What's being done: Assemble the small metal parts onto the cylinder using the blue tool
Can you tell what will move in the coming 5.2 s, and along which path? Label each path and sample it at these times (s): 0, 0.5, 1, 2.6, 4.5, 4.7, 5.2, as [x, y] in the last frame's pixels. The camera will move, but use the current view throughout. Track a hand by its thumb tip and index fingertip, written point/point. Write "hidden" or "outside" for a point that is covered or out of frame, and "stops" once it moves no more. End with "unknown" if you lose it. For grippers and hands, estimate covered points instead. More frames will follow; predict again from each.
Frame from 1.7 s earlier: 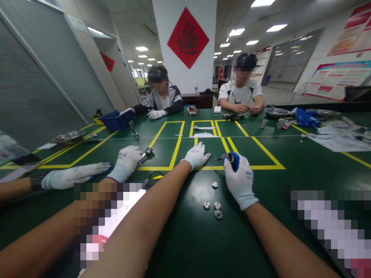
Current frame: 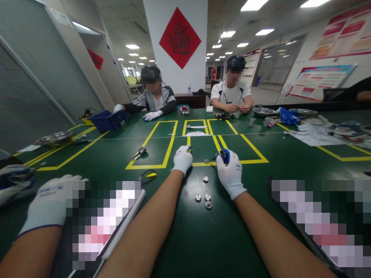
metal cylinder with shaft: [221, 154] [219, 154] [219, 155] [191, 145] [199, 148] [211, 153] [225, 156]
left hand: [187, 152]/[191, 146] [195, 155]/[200, 152] [205, 165]/[206, 163] [197, 147]/[192, 142] [204, 152]/[201, 144] [210, 157]/[212, 149] [208, 157]/[200, 135]
right hand: [220, 156]/[222, 152] [218, 156]/[219, 153] [217, 156]/[221, 152] [220, 151]/[214, 148] [216, 152]/[220, 146] [208, 157]/[216, 148] [222, 158]/[225, 153]

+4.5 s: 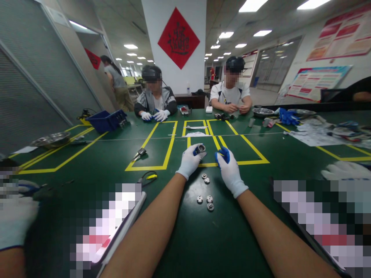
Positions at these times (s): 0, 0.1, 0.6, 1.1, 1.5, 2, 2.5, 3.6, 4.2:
metal cylinder with shaft: [200, 149] [212, 154] [227, 157] [241, 156] [241, 157] [234, 155] [241, 159] stops
metal cylinder with shaft: [140, 154] [140, 154] [140, 154] [150, 149] [157, 145] [197, 157] stops
left hand: [205, 153]/[202, 145] [212, 158]/[213, 149] [210, 158]/[201, 136] unknown
right hand: [218, 153]/[222, 147] [210, 158]/[218, 149] [224, 158]/[227, 154] [240, 160]/[242, 154] [240, 161]/[242, 157] [231, 155]/[233, 148] [205, 172]/[208, 176] [211, 178]/[214, 179] [211, 176]/[213, 178]

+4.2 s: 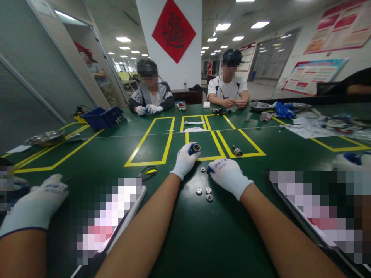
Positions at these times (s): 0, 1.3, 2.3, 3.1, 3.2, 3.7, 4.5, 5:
metal cylinder with shaft: [195, 148] [207, 154] [205, 153] stops
small round metal disc: [209, 170] [208, 153] hidden hidden hidden hidden hidden hidden
left hand: [200, 152]/[197, 144] [206, 158]/[210, 149] stops
right hand: [210, 169]/[212, 171] [210, 157]/[211, 159] [208, 160]/[207, 157] [208, 161]/[207, 157] stops

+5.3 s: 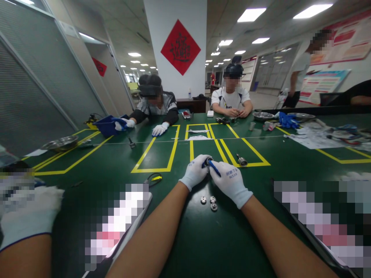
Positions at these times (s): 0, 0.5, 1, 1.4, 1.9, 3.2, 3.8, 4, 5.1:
metal cylinder with shaft: [208, 161] [204, 159] [201, 156] [199, 157] [200, 157] [200, 155] [201, 157] stops
left hand: [209, 165]/[212, 158] [209, 162]/[207, 158] [207, 159]/[204, 157] [206, 159]/[204, 158] [206, 159]/[202, 155] [200, 159]/[202, 152] [201, 161]/[205, 153] stops
right hand: [212, 167]/[211, 166] [217, 166]/[218, 165] [210, 172]/[215, 162] [210, 170]/[213, 160] [216, 163]/[216, 160] [205, 164]/[203, 157] stops

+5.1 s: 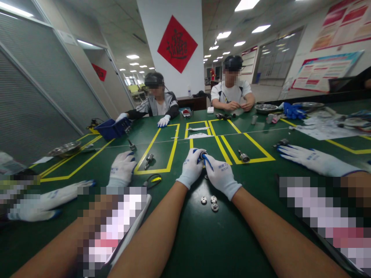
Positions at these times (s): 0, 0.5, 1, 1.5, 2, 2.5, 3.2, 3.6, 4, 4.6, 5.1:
metal cylinder with shaft: [203, 156] [208, 159] [212, 157] [212, 157] [213, 157] [240, 154] stops
metal cylinder with shaft: [149, 161] [149, 161] [149, 161] [149, 161] [154, 154] [159, 147] [194, 152] [197, 153] stops
small round metal disc: [206, 177] [206, 177] [206, 177] [206, 177] [206, 177] [206, 177] [206, 177] [206, 177] [207, 176] [208, 172] [209, 169]
left hand: [203, 159]/[206, 152] [204, 162]/[210, 154] [197, 158]/[194, 143] [183, 148]/[176, 144] [159, 157]/[149, 154] [168, 154]/[164, 151] [197, 155]/[195, 149] [200, 156]/[198, 149] [202, 156]/[199, 151] stops
right hand: [207, 161]/[204, 155] [206, 161]/[209, 153] [210, 160]/[213, 154] [210, 160]/[214, 155] [213, 161]/[215, 152] [238, 158]/[241, 155] [226, 155]/[229, 146] [210, 162]/[212, 163] [206, 171]/[209, 176] [205, 171]/[208, 173] [213, 171]/[212, 168]

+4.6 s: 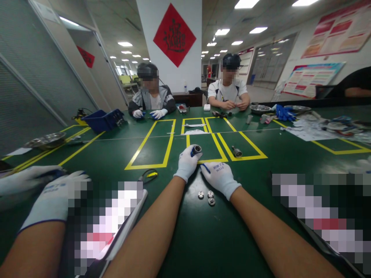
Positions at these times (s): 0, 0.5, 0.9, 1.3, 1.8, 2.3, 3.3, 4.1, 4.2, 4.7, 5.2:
metal cylinder with shaft: [196, 150] [196, 150] [199, 151] [202, 153] [207, 155] stops
small round metal disc: [205, 168] [206, 165] [206, 162] [207, 159] [207, 155] hidden hidden hidden hidden hidden hidden
left hand: [201, 154]/[199, 148] [201, 154]/[199, 147] [203, 155]/[201, 148] [204, 157]/[204, 149] [208, 160]/[208, 151] [207, 160]/[208, 151] stops
right hand: [202, 167]/[204, 169] [210, 167]/[208, 165] [209, 167]/[209, 168] [211, 164]/[212, 167] [212, 158]/[212, 160] [212, 159]/[212, 160] [209, 162]/[208, 159] [211, 160]/[210, 155] [212, 160]/[211, 156] [211, 161]/[209, 157] [209, 162]/[207, 157]

